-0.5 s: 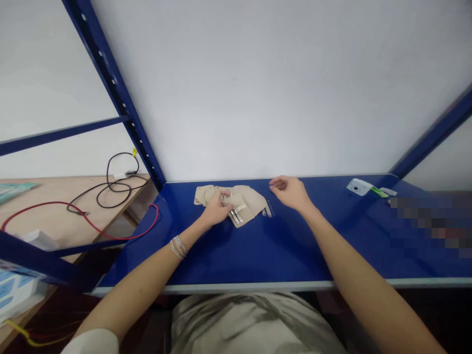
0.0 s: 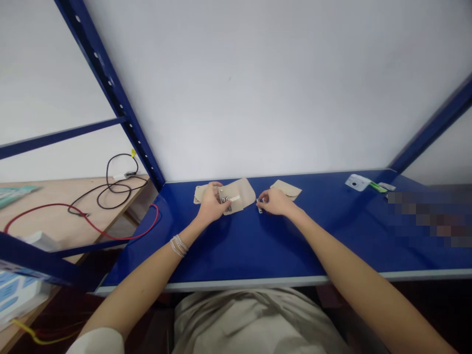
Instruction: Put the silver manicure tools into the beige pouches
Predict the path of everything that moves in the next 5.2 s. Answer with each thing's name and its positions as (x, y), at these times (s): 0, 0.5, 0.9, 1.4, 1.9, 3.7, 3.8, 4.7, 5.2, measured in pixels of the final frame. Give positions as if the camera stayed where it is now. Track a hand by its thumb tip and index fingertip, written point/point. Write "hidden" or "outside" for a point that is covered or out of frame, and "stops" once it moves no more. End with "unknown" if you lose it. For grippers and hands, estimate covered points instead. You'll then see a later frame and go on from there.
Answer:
silver nail clipper: (260, 207) (255, 211) (257, 212) (257, 212) (257, 212) (257, 212) (257, 212) (249, 190) (246, 193)
right hand: (258, 204)/(260, 201) (251, 214)/(255, 210) (156, 329)/(138, 335) (137, 307)/(117, 326) (138, 314)/(118, 330) outside outside (246, 191)/(249, 196) (244, 189)/(245, 194)

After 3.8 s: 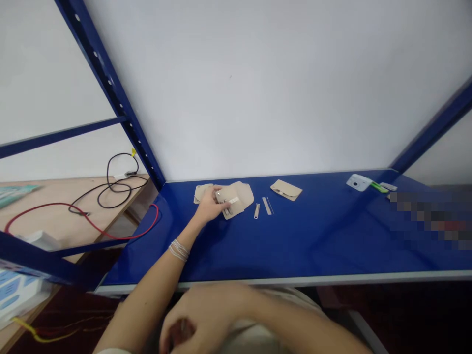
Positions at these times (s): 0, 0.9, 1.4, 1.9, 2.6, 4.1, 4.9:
open beige pouch: (235, 199) (242, 200) (242, 196) (249, 211) stops
silver nail clipper: (228, 209) (232, 209) hidden hidden hidden (240, 220) (240, 220)
silver nail clipper: (257, 211) (249, 190) (246, 192) (232, 204) (233, 199) (242, 191) (249, 185)
left hand: (232, 205)/(224, 191) (231, 204)/(224, 191) (234, 203)/(225, 189) (242, 211)/(239, 207) (239, 205)/(237, 206) (233, 194)/(232, 193) (235, 196)/(233, 194)
right hand: outside (246, 190)/(249, 196) (244, 188)/(245, 194) (239, 195)/(240, 200) (236, 204)/(238, 201) (241, 194)/(241, 195) (248, 185)/(253, 190)

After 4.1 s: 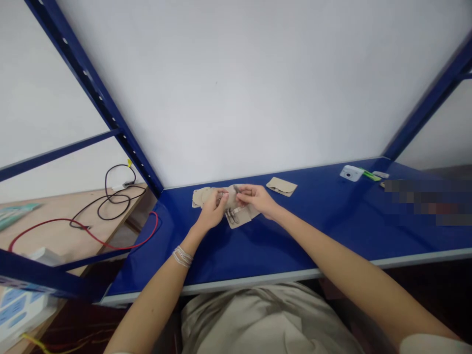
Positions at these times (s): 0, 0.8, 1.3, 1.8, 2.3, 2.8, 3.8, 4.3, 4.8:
silver nail clipper: (237, 192) (243, 185) (240, 189) (238, 192) (232, 199) (235, 198) (236, 202) stops
left hand: (228, 195)/(229, 194) (231, 197)/(230, 195) (233, 201)/(235, 194) (232, 202)/(233, 196) (233, 201)/(232, 201) (235, 202)/(234, 203) (236, 207)/(234, 208) (234, 207)/(232, 206) (236, 212)/(229, 196)
right hand: (236, 195)/(237, 195) (242, 186)/(248, 190) (238, 192)/(244, 193) (235, 196)/(241, 197) (234, 202)/(239, 205) (235, 199)/(235, 200) (235, 200)/(235, 194) (237, 204)/(233, 197) (238, 207)/(231, 199)

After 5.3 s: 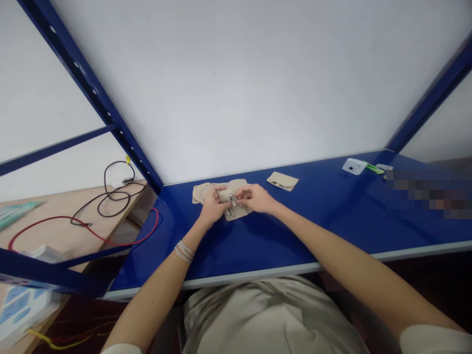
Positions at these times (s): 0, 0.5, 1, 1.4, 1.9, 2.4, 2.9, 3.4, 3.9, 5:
silver nail clipper: (233, 201) (235, 200) (238, 191) (242, 191) (239, 196) (238, 201) (234, 203) stops
left hand: (233, 205)/(225, 190) (235, 203)/(233, 196) (237, 205)/(235, 194) (237, 205)/(235, 195) (240, 206)/(238, 196) (240, 205)/(238, 197) (235, 202)/(233, 196) (236, 199)/(233, 193) (236, 198)/(233, 195) (233, 195)/(230, 193)
right hand: (236, 204)/(235, 200) (238, 202)/(238, 199) (239, 193)/(242, 189) (239, 192)/(244, 189) (235, 194)/(246, 188) (234, 198)/(241, 196) (240, 205)/(237, 199) (242, 202)/(235, 196) (242, 206)/(237, 203) (238, 207)/(231, 201)

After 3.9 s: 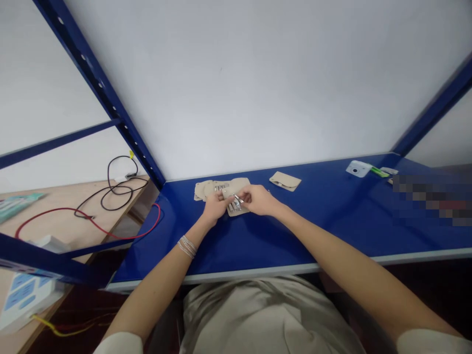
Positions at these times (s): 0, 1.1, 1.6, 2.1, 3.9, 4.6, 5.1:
open beige pouch: (238, 203) (236, 197) (235, 196) (237, 193) hidden (234, 192) (245, 205)
silver nail clipper: (231, 206) (229, 203) (227, 202) (224, 196) hidden (219, 194) (230, 208)
silver nail clipper: (237, 202) (235, 201) (232, 200) (229, 196) hidden (223, 194) (234, 207)
flat silver nail file: hidden (270, 199) (270, 199) (270, 199) (265, 201) (254, 201) (243, 195)
left hand: (238, 197)/(235, 194) (235, 193)/(232, 191) (233, 192)/(230, 188) (234, 196)/(227, 186) unknown
right hand: (244, 204)/(238, 201) (240, 205)/(233, 199) (240, 205)/(231, 198) (264, 193)/(263, 188) (260, 199)/(263, 198) (255, 205)/(255, 205) (243, 187)/(246, 183)

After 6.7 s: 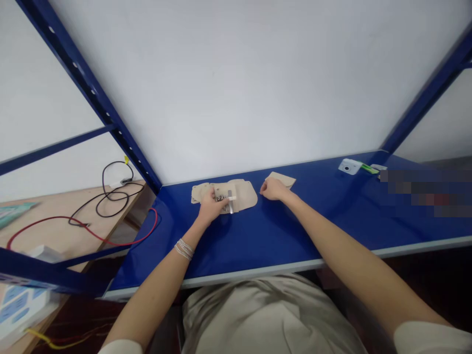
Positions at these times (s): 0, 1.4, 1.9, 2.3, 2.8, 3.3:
open beige pouch: (237, 196) (243, 205) (244, 205) (243, 206) (243, 207) hidden
silver nail clipper: (221, 199) (227, 209) (227, 209) (226, 209) (226, 210) hidden
silver nail clipper: (225, 200) (232, 208) (232, 208) (231, 208) (231, 208) hidden
flat silver nail file: (231, 202) (237, 208) (237, 208) (237, 209) (236, 214) hidden
thin silver manicure pick: (263, 195) (245, 193) (243, 198) (241, 203) (240, 209) (240, 210)
left hand: (230, 199)/(224, 190) (239, 206)/(235, 195) stops
right hand: (264, 195)/(261, 195) (243, 183)/(242, 181) (241, 189)/(240, 187) (239, 197)/(238, 192) (239, 204)/(238, 193) (239, 202)/(238, 194)

